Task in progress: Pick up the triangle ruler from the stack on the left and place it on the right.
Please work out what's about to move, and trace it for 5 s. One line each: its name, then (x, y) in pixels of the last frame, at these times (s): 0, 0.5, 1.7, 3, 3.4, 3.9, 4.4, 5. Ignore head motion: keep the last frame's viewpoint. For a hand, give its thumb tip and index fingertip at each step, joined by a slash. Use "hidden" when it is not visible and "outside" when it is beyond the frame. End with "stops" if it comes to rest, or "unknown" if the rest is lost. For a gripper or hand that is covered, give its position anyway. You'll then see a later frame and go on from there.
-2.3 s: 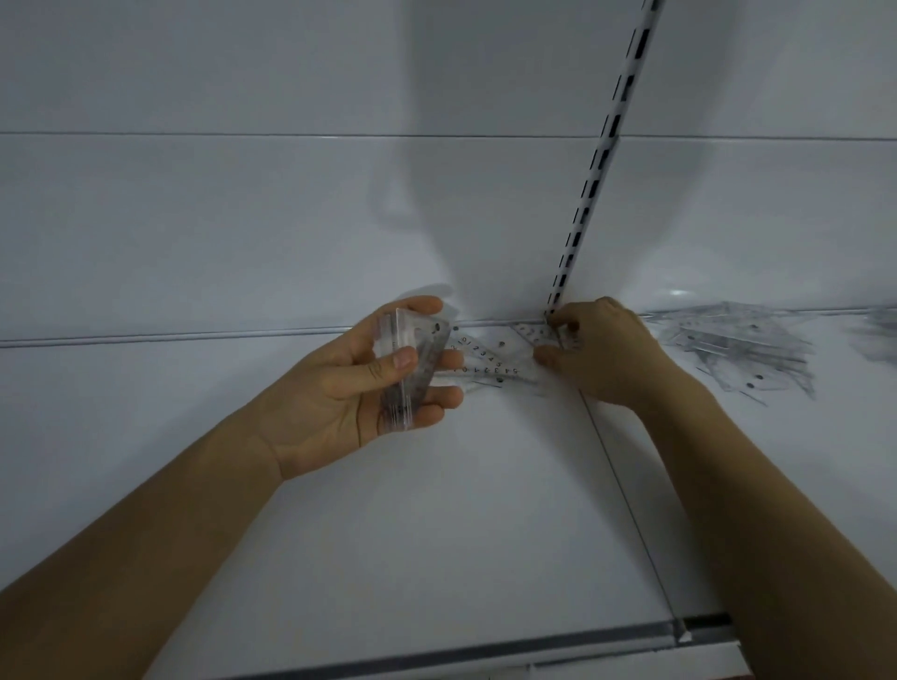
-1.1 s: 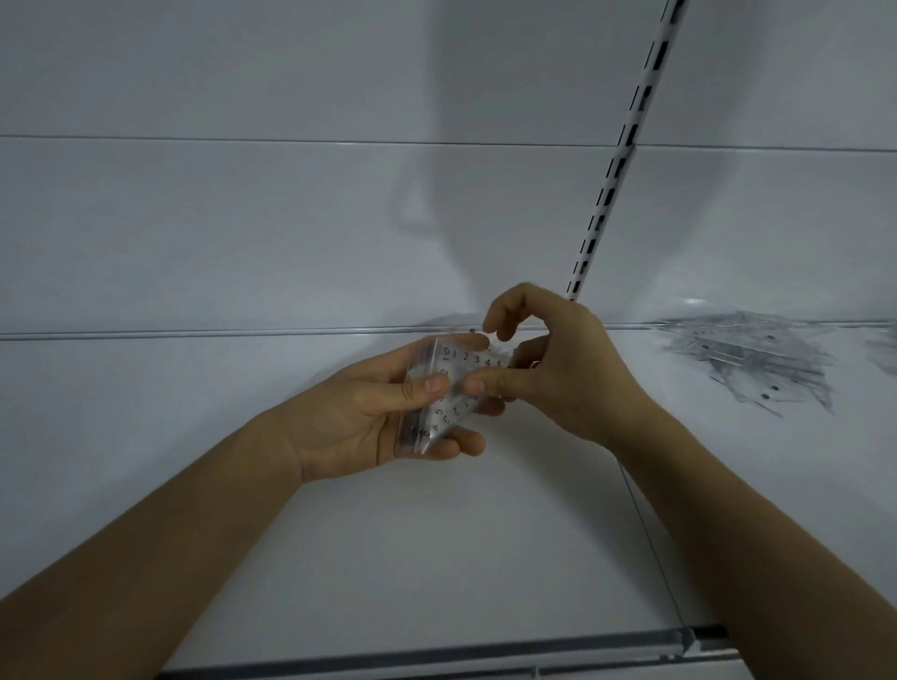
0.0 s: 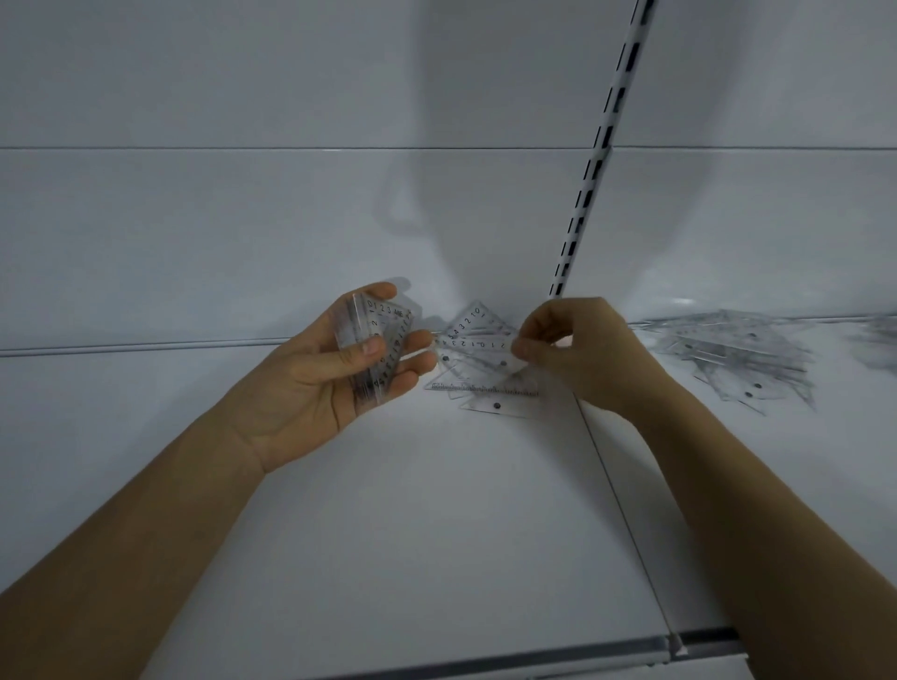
thick stack of clear triangle rulers: (373, 344) (408, 383) (382, 345) (409, 376) (400, 366) (404, 371) (400, 371) (408, 368)
clear triangle ruler: (481, 344) (436, 371) hidden hidden hidden hidden hidden hidden
clear triangle ruler: hidden hidden (546, 386) (546, 386) (516, 301) (477, 338) (462, 334) (434, 360)
left hand: (389, 351)/(403, 295) (418, 387)/(462, 334) (391, 349)/(416, 296) (417, 379)/(447, 326) (408, 370)/(437, 319) (415, 378)/(444, 320) (415, 376)/(445, 320) (415, 368)/(449, 316)
right hand: (512, 346)/(521, 346) (472, 347)/(481, 341) (540, 298)/(536, 288) (543, 372)/(556, 340) (570, 319)/(547, 306) (463, 400)/(467, 291) (500, 311)/(491, 318) (468, 330)/(502, 338)

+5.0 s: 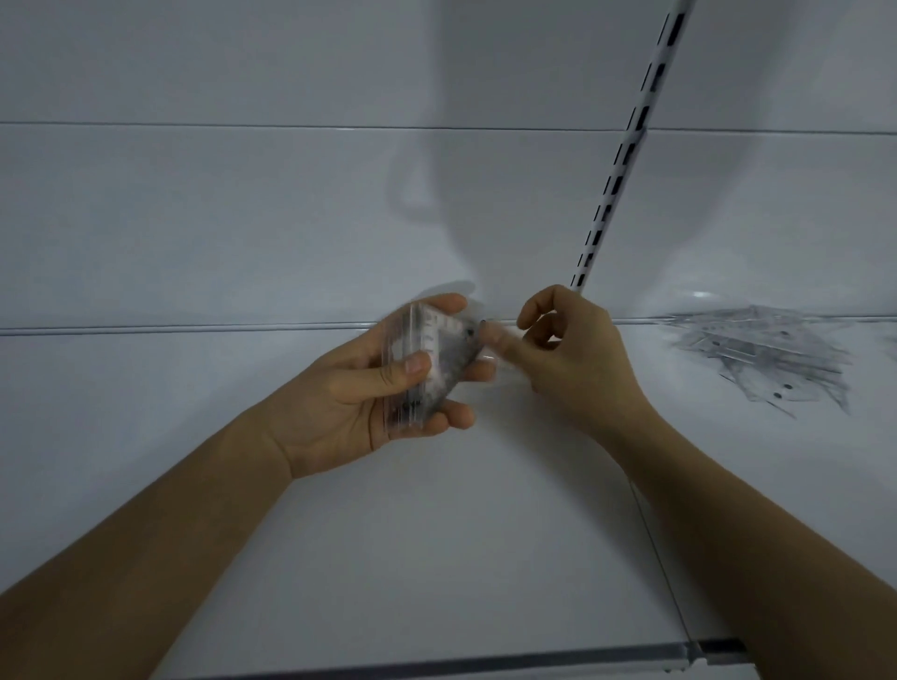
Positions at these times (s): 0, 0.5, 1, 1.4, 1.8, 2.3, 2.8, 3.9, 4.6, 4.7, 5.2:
thick stack of clear triangle rulers: (425, 359) (367, 301) (352, 300) (354, 300) (451, 346) (449, 358) (349, 332) (364, 347) (366, 364) (366, 363) (361, 354)
clear triangle ruler: hidden hidden (466, 314) (480, 283) (568, 331) hidden hidden hidden hidden hidden hidden
clear triangle ruler: hidden hidden (463, 370) (463, 370) (463, 370) (463, 370) (445, 361) (362, 331) hidden hidden hidden
clear triangle ruler: hidden hidden hidden (483, 388) hidden hidden hidden hidden (455, 356) (456, 352) (449, 327)
left hand: (433, 360)/(468, 306) (370, 297)/(390, 249) (357, 295)/(381, 244) (356, 297)/(382, 243) (457, 341)/(487, 292) (458, 351)/(491, 309) (356, 329)/(386, 280) (373, 338)/(410, 290) (380, 375)/(411, 322) (381, 374)/(412, 320) (373, 356)/(404, 311)
right hand: (486, 320)/(521, 330) (477, 340)/(487, 309) (472, 346)/(486, 296) (516, 289)/(500, 267) (639, 324)/(634, 311) (764, 308)/(794, 327) (453, 387)/(462, 340) (421, 313)/(442, 307) (455, 367)/(477, 323) (455, 362)/(476, 324) (454, 311)/(425, 286)

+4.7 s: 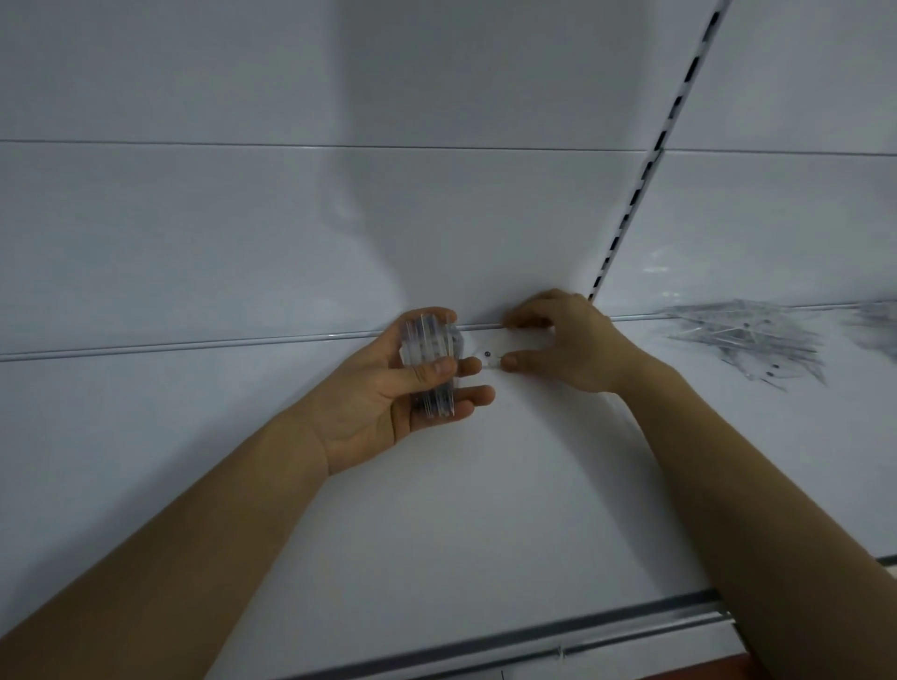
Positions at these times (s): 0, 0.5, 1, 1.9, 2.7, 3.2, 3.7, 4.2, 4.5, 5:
thick stack of clear triangle rulers: (432, 363) (428, 356) (435, 370) (524, 359) (528, 336) (524, 347) (530, 348) (528, 348) stops
clear triangle ruler: (493, 352) (502, 327) (459, 361) hidden hidden hidden hidden hidden hidden hidden
left hand: (453, 372)/(467, 322) (444, 356)/(462, 314) (457, 394)/(487, 322) (499, 369)/(503, 366) (499, 352)/(524, 341) (481, 349)/(476, 360) (515, 368)/(476, 368) (474, 373)/(482, 345) (461, 376)/(471, 359) (468, 379)/(469, 375)
right hand: (501, 360)/(506, 326) (505, 312)/(478, 291) (474, 361)/(484, 315) (543, 367)/(549, 357) (551, 338)/(548, 309) (544, 361)/(559, 356) (551, 362)/(581, 359) (558, 378)/(564, 331) (584, 371)/(587, 342) (584, 375)/(579, 351)

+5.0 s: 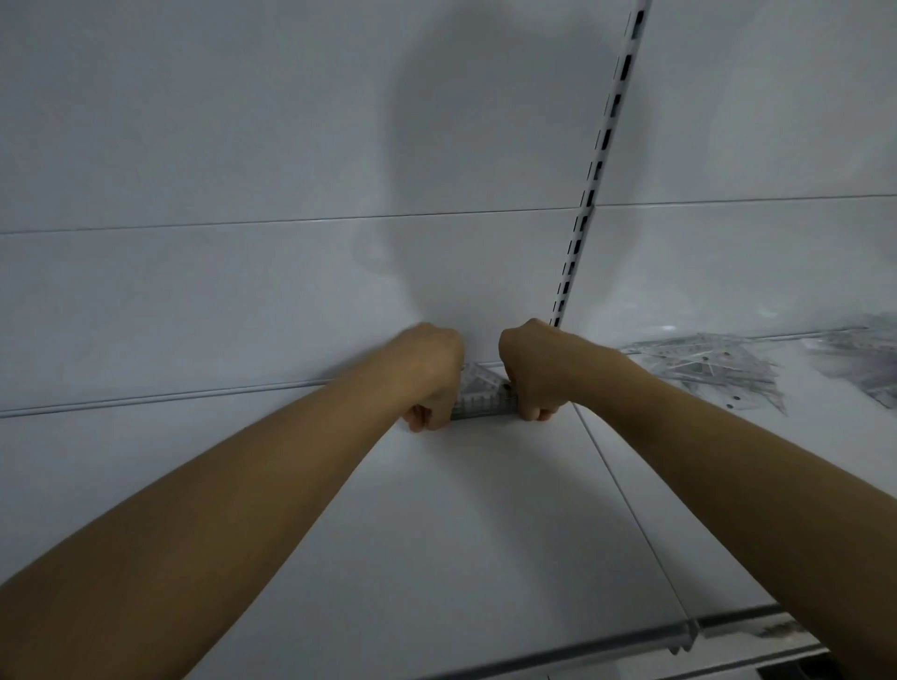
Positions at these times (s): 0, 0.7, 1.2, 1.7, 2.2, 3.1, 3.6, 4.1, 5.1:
thin bunch of narrow clear triangle rulers: hidden hidden hidden hidden hidden (696, 310) (638, 298) (677, 334) (681, 328)
clear triangle ruler: hidden hidden hidden hidden hidden hidden (754, 288) (784, 319) hidden
left hand: (431, 420)/(430, 417) (453, 434)/(432, 405) (597, 380)/(571, 373) (656, 365)/(640, 361) (659, 386)/(649, 348) (682, 324)/(686, 319) (631, 323)/(655, 308) (680, 345)/(697, 350) (685, 331)/(685, 334)
right hand: (543, 414)/(534, 391) (534, 428)/(543, 395) (739, 389)/(707, 348) (723, 349)/(697, 351) (715, 366)/(688, 356) (742, 317)/(725, 287) (778, 292)/(761, 292) (798, 312)/(800, 313) (742, 386)/(713, 350)

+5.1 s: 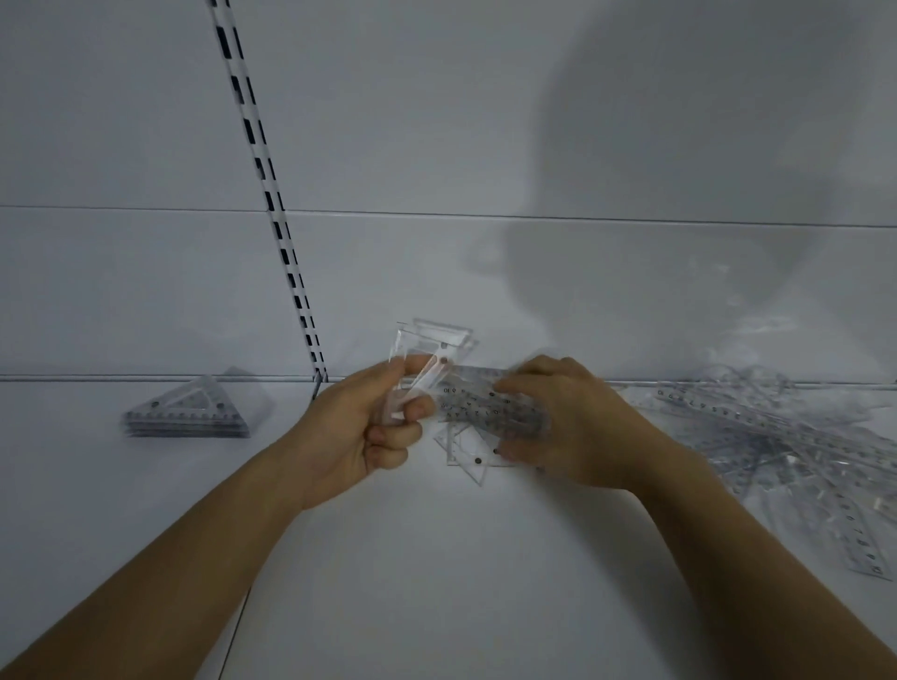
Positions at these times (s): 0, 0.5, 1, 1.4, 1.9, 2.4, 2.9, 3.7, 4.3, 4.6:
thin bunch of narrow clear triangle rulers: (423, 360) (407, 350) (436, 404) (434, 410) (426, 367) (410, 344) (425, 382) (419, 364) (418, 375) (436, 371)
clear triangle ruler: (491, 393) (467, 384) (467, 430) (460, 407) hidden hidden hidden hidden hidden hidden
clear triangle ruler: hidden hidden hidden hidden hidden (495, 368) (461, 370) hidden hidden hidden
left hand: (410, 365)/(443, 367) (390, 349)/(436, 358) (432, 394)/(455, 438) (436, 398)/(480, 432) (422, 394)/(443, 382) (405, 365)/(438, 341) (418, 379)/(468, 406) (414, 398)/(438, 373) (405, 372)/(445, 378) (424, 384)/(461, 375)
right hand: (496, 437)/(491, 390) (518, 400)/(500, 391) (487, 417)/(487, 368) (501, 384)/(482, 379) (509, 396)/(500, 347) (528, 363)/(520, 359) (523, 358)/(510, 349) (498, 423)/(490, 385) (557, 330)/(554, 294) (544, 340)/(543, 295)

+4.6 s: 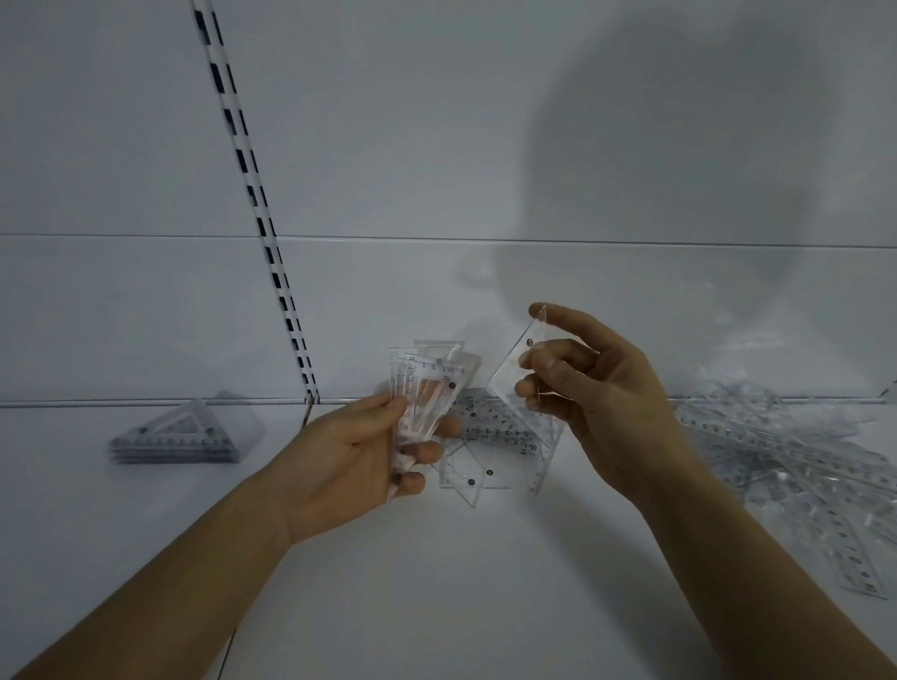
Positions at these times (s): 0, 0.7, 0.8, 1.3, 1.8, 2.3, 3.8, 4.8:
thin bunch of narrow clear triangle rulers: (428, 393) (268, 340) (255, 375) (126, 365) (100, 427) (98, 436) (328, 414) (452, 443)
clear triangle ruler: (526, 376) (408, 388) (365, 391) (194, 407) (175, 422) (171, 426) hidden hidden
left hand: (415, 407)/(453, 397) (301, 371)/(309, 405) (291, 414)/(301, 434) (132, 415)/(128, 419) (124, 434)/(127, 430) (101, 440)/(120, 443) (304, 393)/(367, 438) (454, 419)/(484, 440)
right hand: (535, 362)/(533, 317) (458, 381)/(449, 366) (408, 381)/(401, 368) (212, 420)/(219, 401) (207, 428)/(222, 433) (200, 440)/(203, 445) (484, 440)/(466, 409) (489, 394)/(464, 371)

